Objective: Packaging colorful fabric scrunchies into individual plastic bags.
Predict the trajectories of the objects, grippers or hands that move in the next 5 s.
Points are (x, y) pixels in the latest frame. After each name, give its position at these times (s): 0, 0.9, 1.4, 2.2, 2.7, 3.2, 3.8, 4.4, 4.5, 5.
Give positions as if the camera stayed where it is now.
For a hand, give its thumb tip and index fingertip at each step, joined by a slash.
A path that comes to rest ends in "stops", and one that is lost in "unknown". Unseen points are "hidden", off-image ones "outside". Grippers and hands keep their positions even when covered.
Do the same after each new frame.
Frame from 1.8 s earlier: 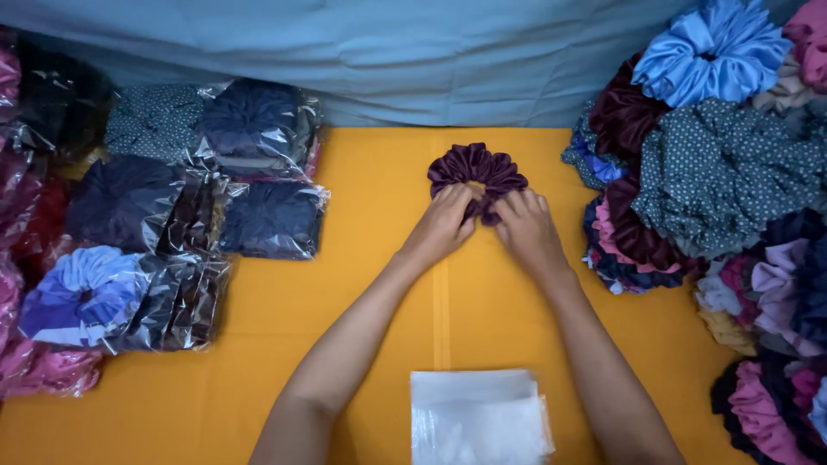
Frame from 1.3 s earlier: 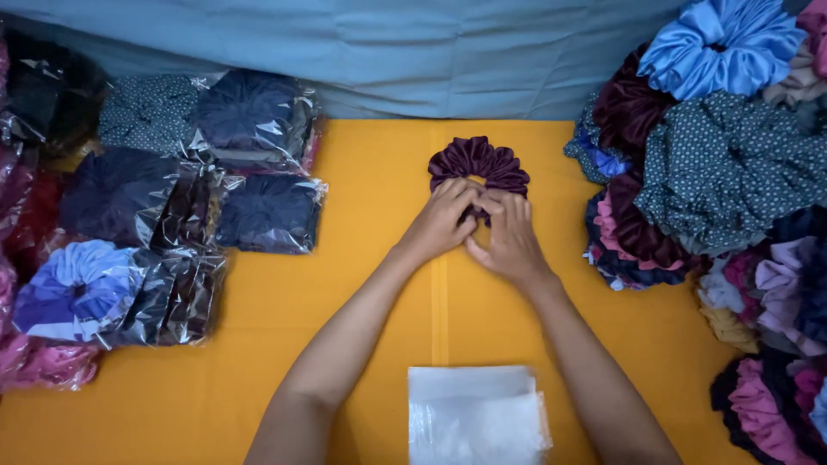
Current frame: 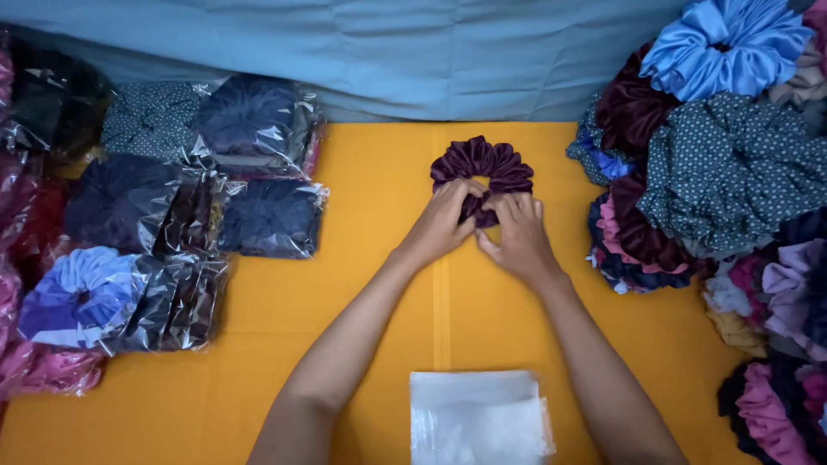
dark plum satin scrunchie: (482, 180) (487, 174) (486, 174) (493, 171) stops
right hand: (483, 235)/(485, 211) (513, 215)/(510, 207) (496, 219)/(491, 208) (511, 215)/(508, 209) (511, 215)/(507, 210) (492, 216)/(494, 210) (488, 216)/(492, 210) (495, 217)/(499, 207) (505, 218)/(508, 205) (496, 217)/(495, 208)

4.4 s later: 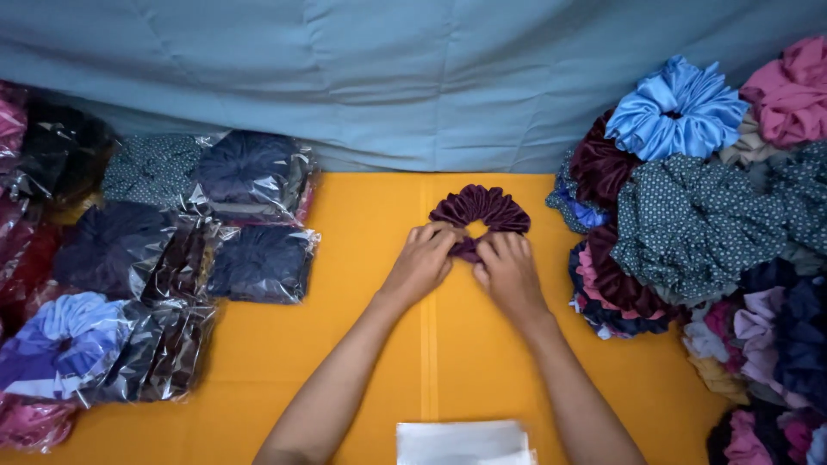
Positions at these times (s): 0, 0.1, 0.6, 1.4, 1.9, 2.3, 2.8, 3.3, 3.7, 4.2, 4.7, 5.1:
left hand: (446, 259)/(459, 247) (447, 257)/(459, 246) (453, 264)/(459, 252) (455, 258)/(459, 248) (459, 261)/(461, 252) (470, 265)/(466, 256) (463, 264)/(463, 256) stops
right hand: (479, 265)/(482, 255) (488, 266)/(491, 253) (479, 264)/(478, 256) (495, 260)/(489, 251) (489, 260)/(485, 254) (476, 270)/(477, 256) (477, 275)/(486, 251) (503, 260)/(497, 253) (489, 265)/(482, 249) (479, 266)/(478, 251) (472, 270)/(487, 253) (499, 260)/(504, 255)

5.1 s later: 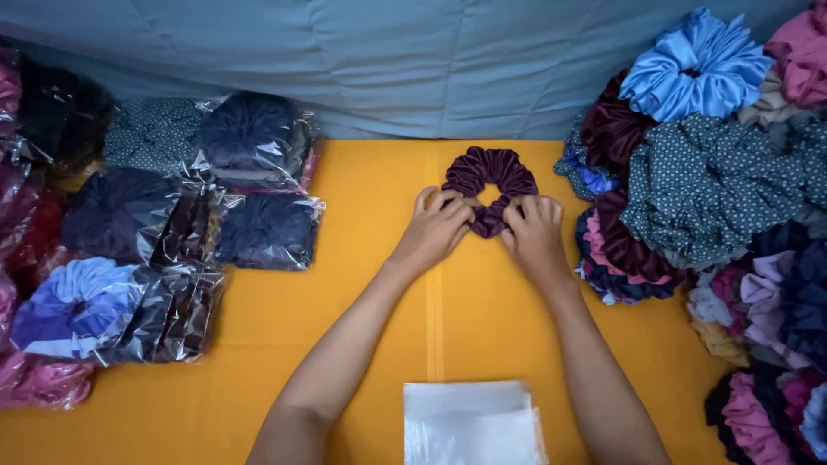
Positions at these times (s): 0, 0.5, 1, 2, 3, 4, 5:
right hand: (505, 229)/(511, 224) (491, 231)/(489, 224) (484, 231)/(478, 221) (487, 235)/(497, 225) (484, 237)/(482, 226) (492, 238)/(489, 215) (514, 226)/(510, 220)

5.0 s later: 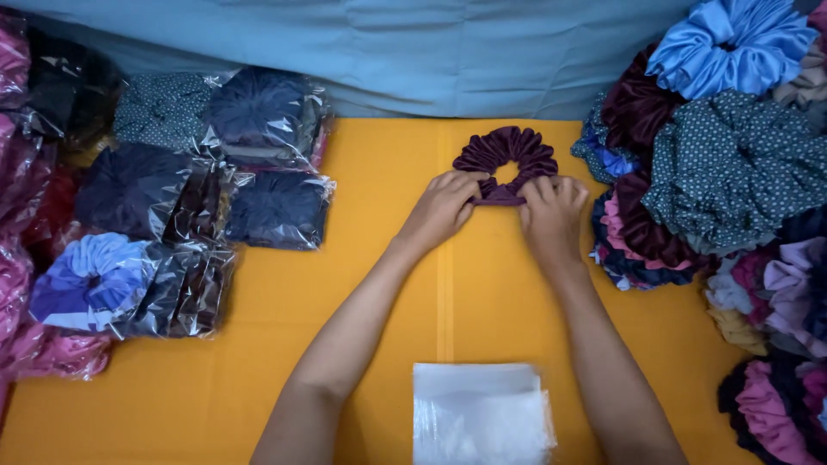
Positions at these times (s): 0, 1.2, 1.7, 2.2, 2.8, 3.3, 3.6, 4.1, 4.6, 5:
left hand: (474, 207)/(476, 200) (480, 207)/(477, 201) (486, 219)/(485, 207) (482, 215)/(484, 203) (482, 219)/(488, 200) (487, 218)/(490, 196) (478, 211)/(479, 203) (482, 207)/(478, 202) (481, 209)/(478, 200) (490, 223)/(492, 203)
right hand: (529, 206)/(526, 199) (511, 215)/(509, 203) (513, 224)/(504, 202) (523, 197)/(518, 200) (508, 209)/(510, 210) (491, 223)/(489, 206) (517, 211)/(517, 208) (497, 216)/(503, 204) (524, 209)/(507, 198) (497, 220)/(503, 211)

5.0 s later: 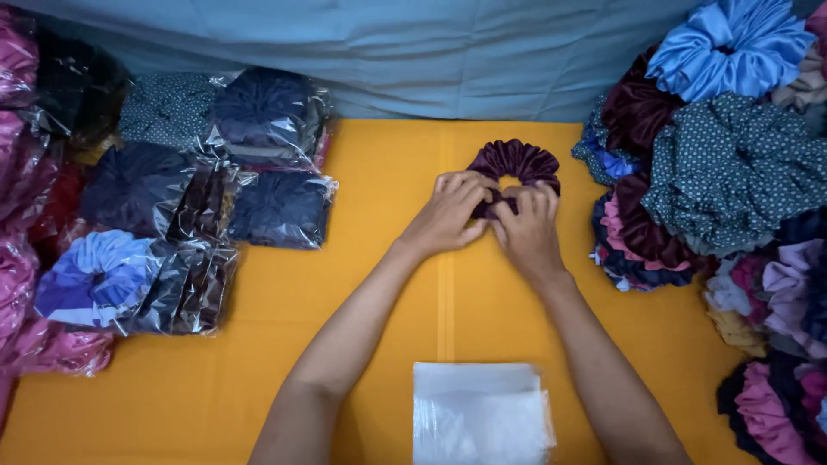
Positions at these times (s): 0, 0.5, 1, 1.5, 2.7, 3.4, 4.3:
left hand: (489, 223)/(490, 203) (480, 209)/(487, 195) (476, 209)/(481, 197) (472, 216)/(475, 197) (464, 230)/(484, 195) (466, 207)/(469, 208) (470, 193)/(476, 193)
right hand: (495, 220)/(501, 211) (505, 224)/(501, 199) (516, 214)/(512, 209) (509, 214)/(504, 208) (498, 217)/(497, 207) (508, 199)/(493, 191) (514, 254)/(500, 247)

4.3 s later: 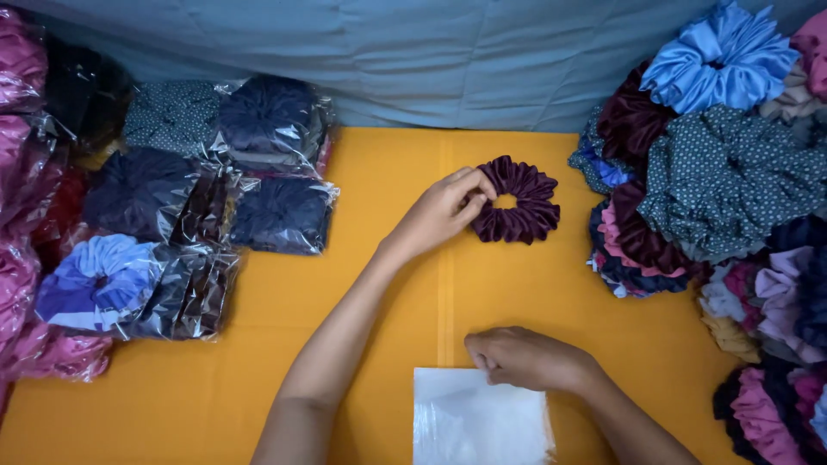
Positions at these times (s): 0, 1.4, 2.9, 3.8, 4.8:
dark plum satin scrunchie: (513, 200) (523, 224) (513, 253) (483, 252) (502, 229)
clear plastic bag: (479, 417) (450, 210) (457, 187) (466, 173) (499, 174)
left hand: (473, 200)/(480, 199) (428, 184)/(418, 157) (473, 220)/(470, 212) (453, 214)/(482, 197) (467, 198)/(469, 194)
right hand: (516, 260)/(503, 254) (517, 212)/(521, 183) (525, 242)/(525, 213) (485, 237)/(480, 213) (509, 213)/(536, 180)

